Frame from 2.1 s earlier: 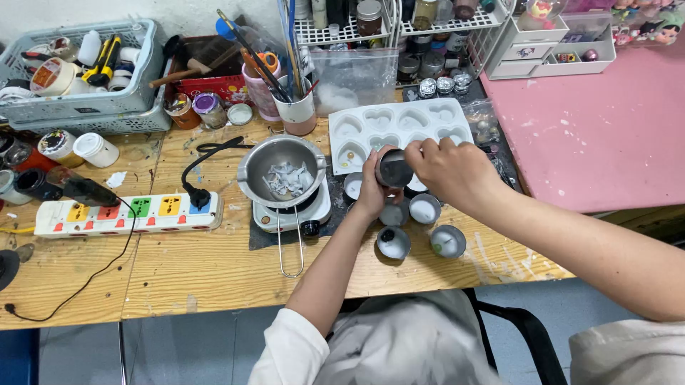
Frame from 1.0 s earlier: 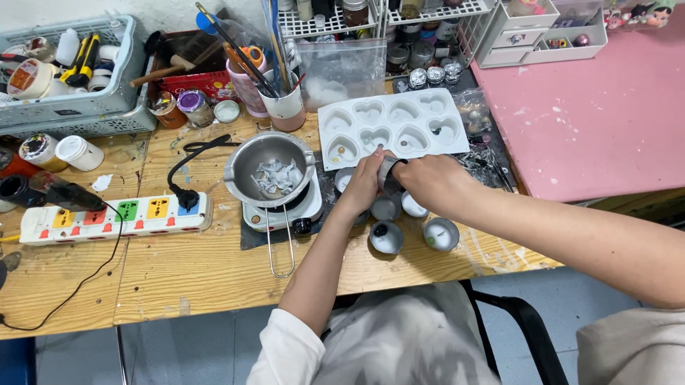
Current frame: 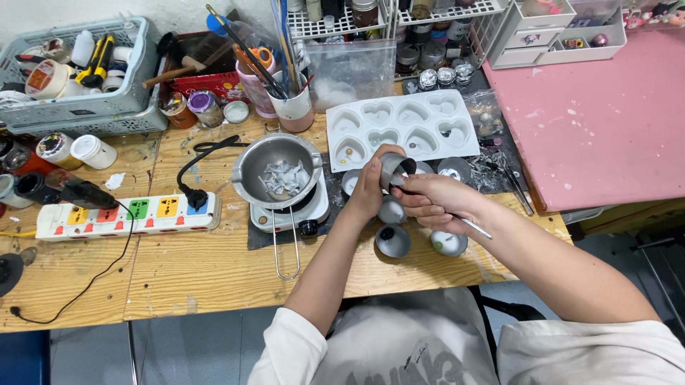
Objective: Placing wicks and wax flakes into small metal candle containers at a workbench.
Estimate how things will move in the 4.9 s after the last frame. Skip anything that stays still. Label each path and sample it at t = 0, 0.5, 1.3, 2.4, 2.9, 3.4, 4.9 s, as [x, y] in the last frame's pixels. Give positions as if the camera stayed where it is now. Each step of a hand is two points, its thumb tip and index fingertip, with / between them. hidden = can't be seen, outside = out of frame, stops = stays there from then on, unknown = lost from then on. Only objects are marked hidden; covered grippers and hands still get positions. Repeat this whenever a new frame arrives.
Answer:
metal spoon: [441, 210] [436, 207] [336, 148] [329, 143] [334, 139] [349, 130] [426, 179]
small gray metal candle cup: [396, 171] [389, 167] [397, 148] [409, 151] [406, 153] [391, 171] [401, 177]
left hand: [375, 157]/[402, 159] [363, 163]/[391, 149] [380, 161]/[392, 174] [398, 168]/[396, 155] [394, 163]/[397, 147] [360, 149]/[393, 155] [388, 154]/[408, 164]
right hand: [401, 182]/[401, 195] [395, 179]/[396, 194] [301, 154]/[319, 156] [288, 167]/[323, 138] [284, 170]/[329, 138] [314, 138]/[339, 118] [431, 174]/[428, 163]

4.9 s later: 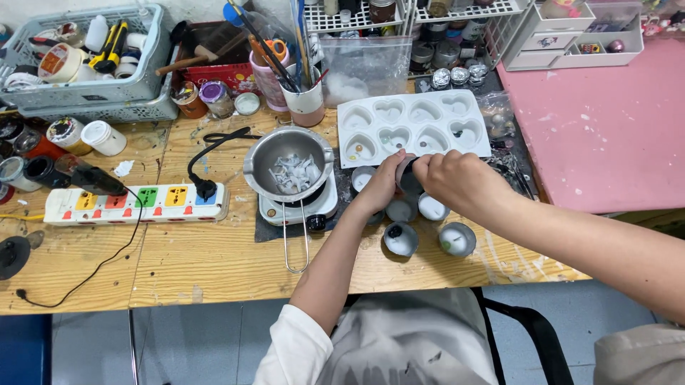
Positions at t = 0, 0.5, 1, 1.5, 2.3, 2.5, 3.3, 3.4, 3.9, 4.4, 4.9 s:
metal spoon: [437, 176] [437, 185] [442, 192] [442, 204] [332, 138] [330, 141] [431, 157] [428, 155] [429, 175] [447, 205] [428, 180]
small gray metal candle cup: [410, 174] [415, 179] [409, 179] [401, 168] [400, 147] [401, 149] [400, 163] [402, 163] [407, 175] [404, 171] [386, 152]
left hand: [398, 151]/[417, 161] [402, 155]/[419, 170] [403, 156]/[419, 175] [383, 149]/[409, 155] [372, 160]/[392, 153] [382, 160]/[389, 144] [381, 139]/[410, 154] [387, 141]/[407, 158] [398, 154]/[405, 155] [392, 151]/[411, 165] [364, 147]/[386, 154]
right hand: [443, 172]/[440, 160] [439, 188]/[438, 180] [419, 188]/[423, 191] [406, 175]/[406, 193] [309, 158]/[329, 125] [303, 157]/[330, 133] [444, 169]/[421, 152] [436, 170]/[420, 155] [429, 183]/[427, 179] [408, 177]/[412, 181] [394, 145]/[396, 162]

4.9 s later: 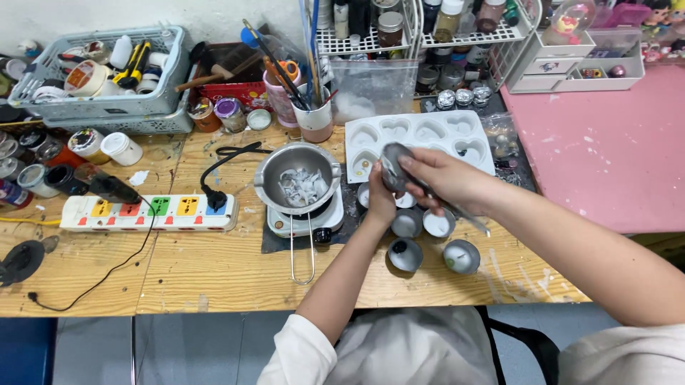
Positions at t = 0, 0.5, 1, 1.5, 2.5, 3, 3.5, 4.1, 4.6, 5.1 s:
metal spoon: [435, 197] [338, 157] [404, 138] [452, 179] [439, 173] [420, 185] [429, 194] [430, 200] [454, 211] [343, 157]
small gray metal candle cup: [395, 169] [417, 168] [400, 177] [410, 171] [412, 172] [398, 178] [409, 188] [411, 196] [405, 179] [414, 171]
left hand: [374, 164]/[395, 171] [406, 178]/[407, 163] [376, 159]/[409, 161] [385, 159]/[406, 154] [388, 164]/[409, 156] [377, 162]/[409, 165] [397, 162]/[420, 180] [407, 173]/[415, 191] [385, 161]/[406, 175] [402, 172]/[407, 180]
right hand: [403, 162]/[404, 178] [311, 184]/[308, 127] [390, 146]/[388, 134] [443, 181]/[445, 176] [446, 178]/[446, 172] [425, 188]/[424, 180] [423, 199]/[424, 194] [434, 213]/[430, 205] [415, 186]/[421, 205] [323, 164]/[334, 141]

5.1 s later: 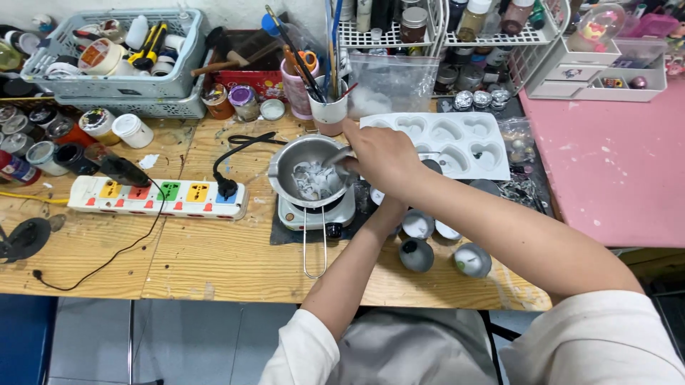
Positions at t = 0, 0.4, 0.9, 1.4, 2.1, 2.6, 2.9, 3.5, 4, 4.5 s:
metal spoon: [362, 152] [440, 119] [456, 183] [470, 223] [388, 154] [378, 145] [465, 140] [536, 192] [529, 212] [461, 180]
small gray metal candle cup: [429, 170] [429, 180] [432, 179] [442, 188] [431, 184] [424, 182] [419, 180] [499, 199] [503, 221] [503, 221]
left hand: [417, 171]/[421, 179] [411, 164]/[434, 166] [413, 159]/[438, 169] [425, 165]/[446, 183] [413, 184]/[418, 184] [414, 167]/[421, 182] [399, 156]/[432, 167] [433, 163]/[445, 167] [446, 197]/[443, 192] [439, 197]/[440, 181]
right hand: [341, 158]/[353, 136] [427, 128]/[428, 120] [459, 189]/[454, 173] [446, 202]/[447, 202] [360, 149]/[374, 155] [349, 166]/[358, 125] [426, 152]/[424, 144] [514, 197]/[515, 189] [509, 214]/[514, 212] [466, 189]/[467, 179]

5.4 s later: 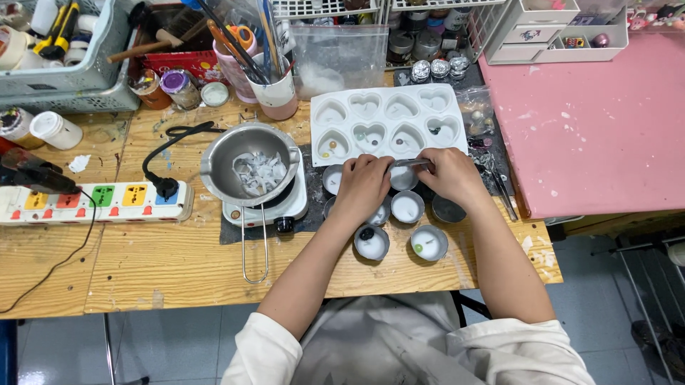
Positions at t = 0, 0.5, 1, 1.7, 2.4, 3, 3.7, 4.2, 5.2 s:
metal spoon: [413, 163] [423, 159] [421, 150] [427, 141] [395, 162] [376, 161] [386, 153] [371, 163] [401, 127]
small gray metal candle cup: [402, 176] [411, 172] [394, 163] [369, 159] [366, 160] [353, 160] [349, 151] [346, 147] [362, 144]
left hand: [388, 178]/[391, 160] [385, 183]/[393, 165] [374, 150]/[394, 139] [347, 145]/[376, 138] [342, 146]/[368, 139] [323, 144]/[355, 139] [322, 140]/[351, 124] [316, 142]/[345, 124] [334, 140]/[355, 123]
right hand: [420, 174]/[420, 165] [430, 167]/[421, 156] [411, 157]/[411, 154] [428, 146]/[422, 139] [393, 165]/[397, 158] [384, 173]/[380, 162] [396, 166]/[387, 152] [376, 182]/[364, 167] [414, 107]/[404, 122]

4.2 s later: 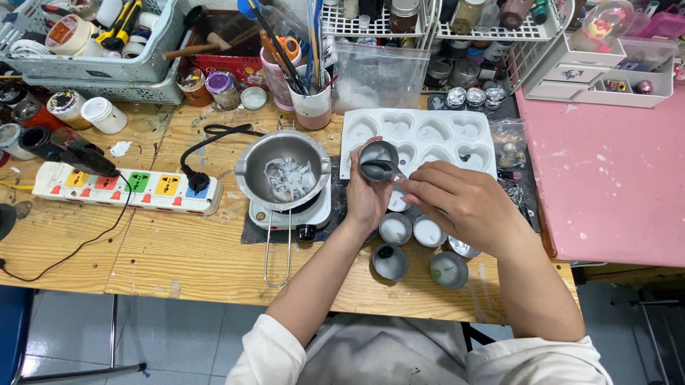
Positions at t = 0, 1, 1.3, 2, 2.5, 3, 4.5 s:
metal spoon: [407, 180] [438, 148] [446, 154] [439, 149] [438, 152] [447, 159] [423, 175]
small gray metal candle cup: [378, 161] [395, 160] [407, 169] [398, 165] [394, 162] stops
left hand: [349, 153]/[379, 138] [368, 153]/[390, 139] [421, 196]/[410, 139] [415, 177]/[392, 141] [409, 173]/[388, 140] [418, 176]/[391, 140] [414, 173]/[389, 133]
right hand: [409, 199]/[399, 183] [454, 130]/[441, 143] [457, 140]/[446, 145] [457, 126]/[440, 145] [459, 130]/[443, 148] [458, 163]/[453, 165] [430, 179]/[429, 180]

